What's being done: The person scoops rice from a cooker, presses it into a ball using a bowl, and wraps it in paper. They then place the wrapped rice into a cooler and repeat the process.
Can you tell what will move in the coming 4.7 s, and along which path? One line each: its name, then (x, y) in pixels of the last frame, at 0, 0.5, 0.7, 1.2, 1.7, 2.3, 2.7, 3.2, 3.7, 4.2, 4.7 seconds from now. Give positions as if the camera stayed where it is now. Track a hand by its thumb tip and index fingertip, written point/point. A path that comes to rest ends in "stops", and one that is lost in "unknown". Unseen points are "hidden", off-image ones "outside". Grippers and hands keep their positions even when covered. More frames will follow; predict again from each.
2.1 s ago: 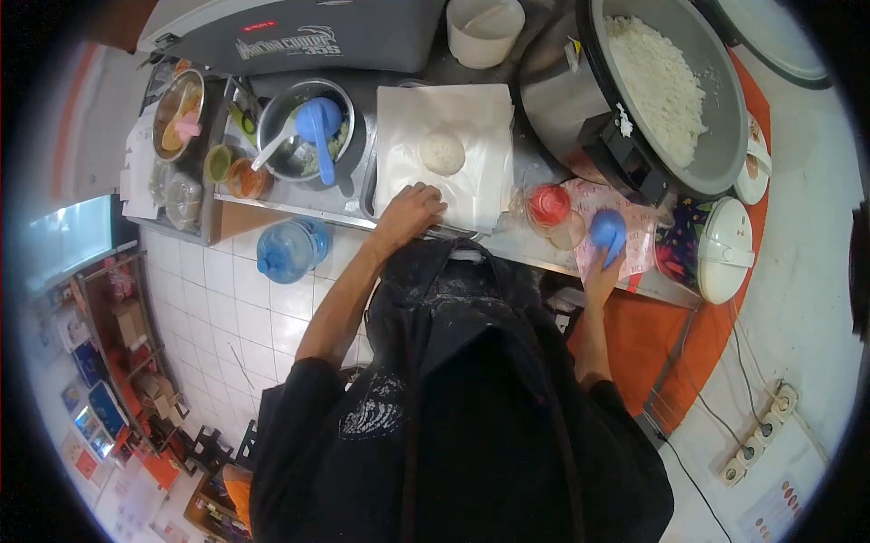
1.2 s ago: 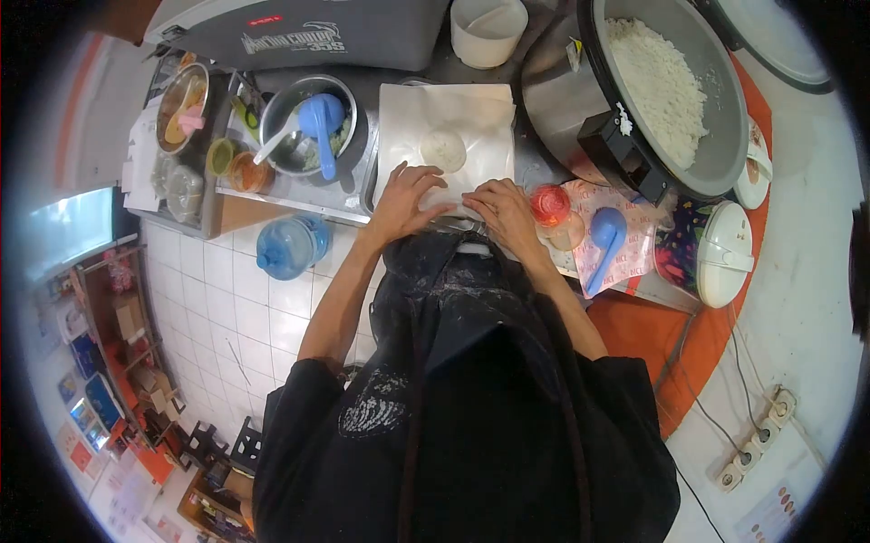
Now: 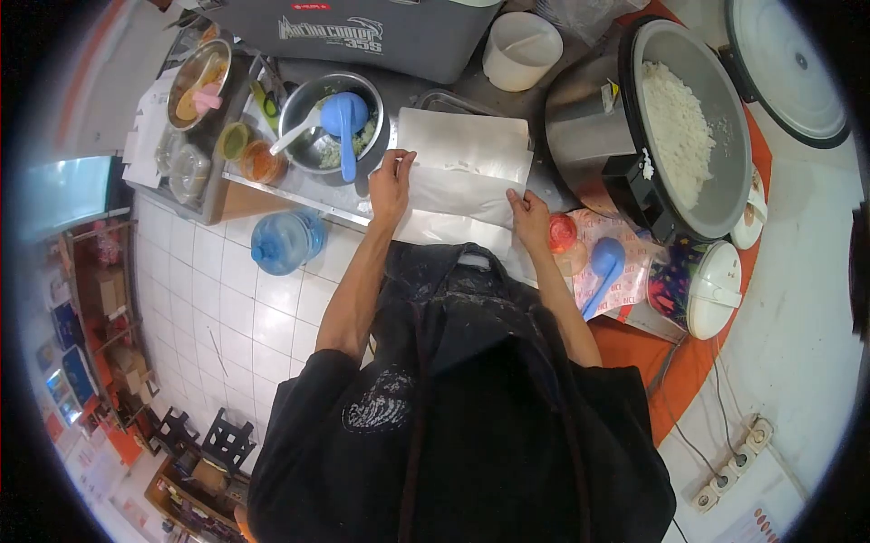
left hand: (411, 158)/(404, 160) (471, 218)/(478, 186) (470, 219)/(475, 187) (468, 219)/(476, 188) (465, 216)/(472, 186) (458, 221)/(464, 192) (464, 215)/(471, 171) (462, 213)/(470, 177) (458, 214)/(469, 177) (429, 211)/(442, 179) (433, 180)/(439, 169)
right hand: (505, 195)/(514, 206) (517, 191)/(518, 203) (536, 174)/(530, 178) (518, 167)/(530, 157) (491, 195)/(493, 182) (476, 192)/(464, 180) (478, 204)/(467, 187) (534, 204)/(534, 173) (536, 193)/(537, 173) (481, 231)/(480, 213) (487, 204)/(494, 192)

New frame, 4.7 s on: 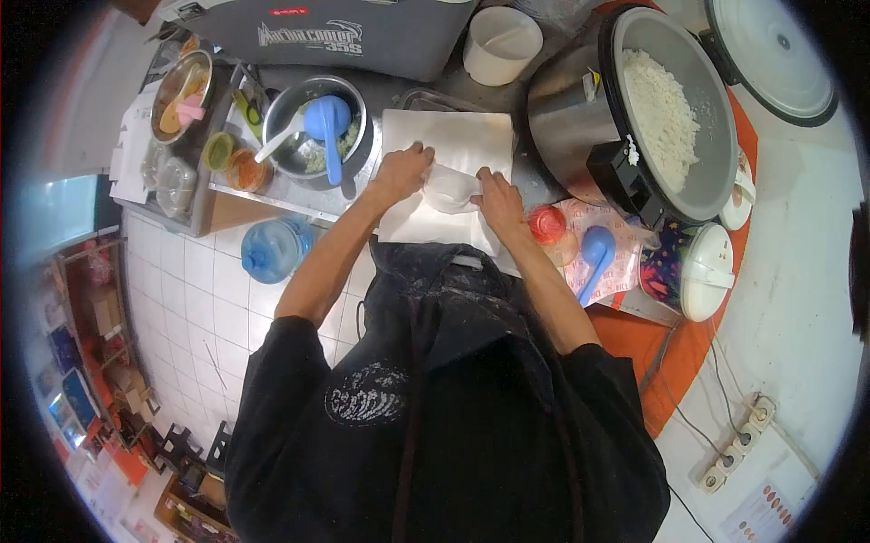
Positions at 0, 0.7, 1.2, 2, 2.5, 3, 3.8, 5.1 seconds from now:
blue plastic rice scoop: (597, 252) (597, 252) (597, 252) (597, 252) (597, 252) (597, 252) (597, 252) (627, 90)
white paper wrapper with rice ball: (450, 187) (444, 195) (440, 191) (446, 179) outside outside outside hidden
left hand: (419, 178)/(424, 167) (416, 200)/(416, 189) (417, 201)/(415, 189) (440, 190)/(433, 172) (252, 28)/(221, 8) (234, 2)/outside outside (645, 142)/(639, 99)
right hand: (474, 199)/(481, 187) (470, 201)/(473, 197) (433, 195)/(453, 188) (459, 176)/(453, 143) outside outside unknown

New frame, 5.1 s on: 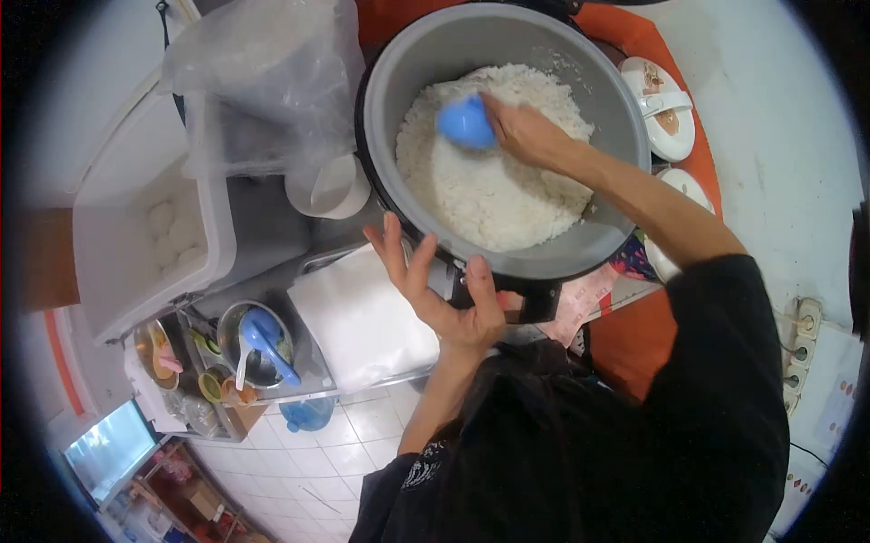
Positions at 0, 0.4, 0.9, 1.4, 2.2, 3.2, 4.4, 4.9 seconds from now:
blue plastic rice scoop: (469, 124) (459, 183) (492, 143) (527, 228) (589, 204) (351, 347) (560, 288) (550, 305)
left hand: (472, 259)/(425, 230) (463, 264)/(428, 238) (455, 266)/(432, 245) (456, 264)/(429, 252) (406, 314)/(386, 287) (396, 355)/(329, 337) (389, 366)/(388, 362) (377, 362)/(375, 357)
right hand: (491, 122)/(481, 92) (482, 150)/(470, 132) (510, 145)/(494, 133) (543, 206)/(529, 205) (619, 187)/(602, 198) (367, 352)/(356, 325) (556, 289)/(580, 270) (403, 363)/(393, 354)

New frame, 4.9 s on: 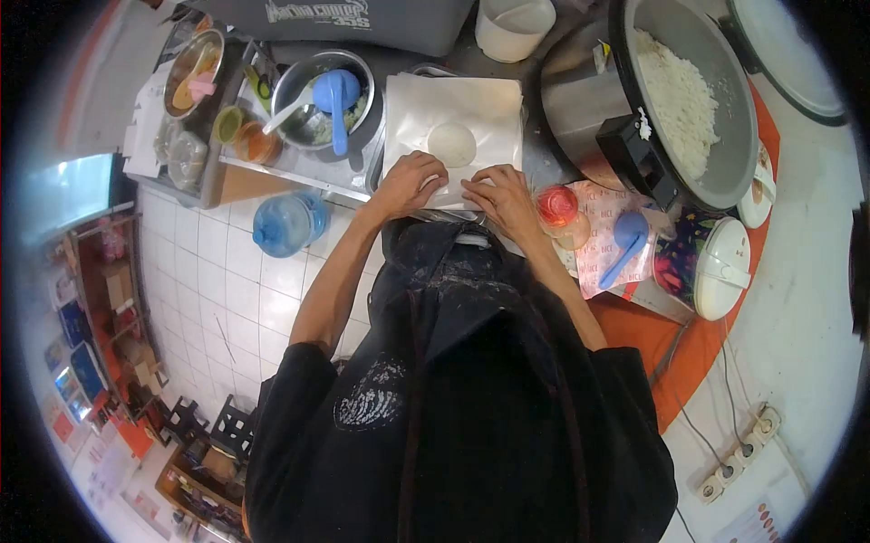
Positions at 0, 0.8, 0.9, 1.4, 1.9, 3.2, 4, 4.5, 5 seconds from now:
white paper wrapper with rice ball: (451, 144) (445, 164) (445, 164) (448, 162) (446, 158) (455, 153) (450, 167) stops
left hand: (441, 183)/(442, 177) (401, 210)/(405, 201) (396, 193)/(400, 186) (390, 158)/(387, 160) (462, 197)/(461, 160) (445, 120)/(440, 133) (448, 191)/(455, 164) (438, 181)/(443, 173) (417, 190)/(427, 174)
right hand: (470, 197)/(465, 184) (491, 215)/(488, 209) (496, 196)/(494, 190) (497, 161)/(499, 166) (485, 123)/(489, 109) (484, 130)/(488, 120) (490, 185)/(466, 177) (482, 185)/(473, 158) (470, 203)/(478, 170)

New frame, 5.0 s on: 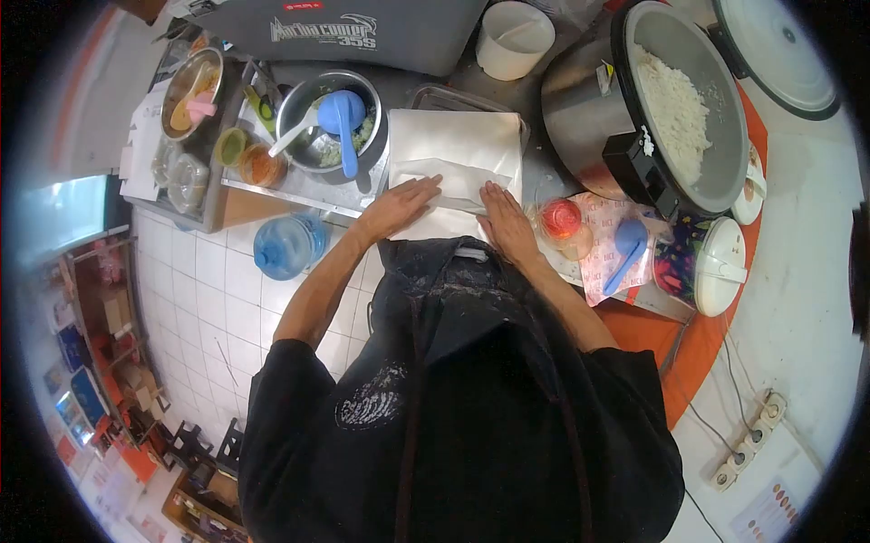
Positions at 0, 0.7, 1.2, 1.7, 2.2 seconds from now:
white paper wrapper with rice ball: (457, 186) (459, 177) (458, 179) (454, 184) (439, 183)
left hand: (426, 210)/(436, 194) (429, 173)/(432, 152) (426, 189)/(424, 180) (428, 188)/(425, 183) (412, 178)/(419, 175)
right hand: (479, 220)/(485, 188) (485, 184)/(489, 158) (489, 187)/(485, 178) (451, 191)/(471, 187) (441, 184)/(446, 177)

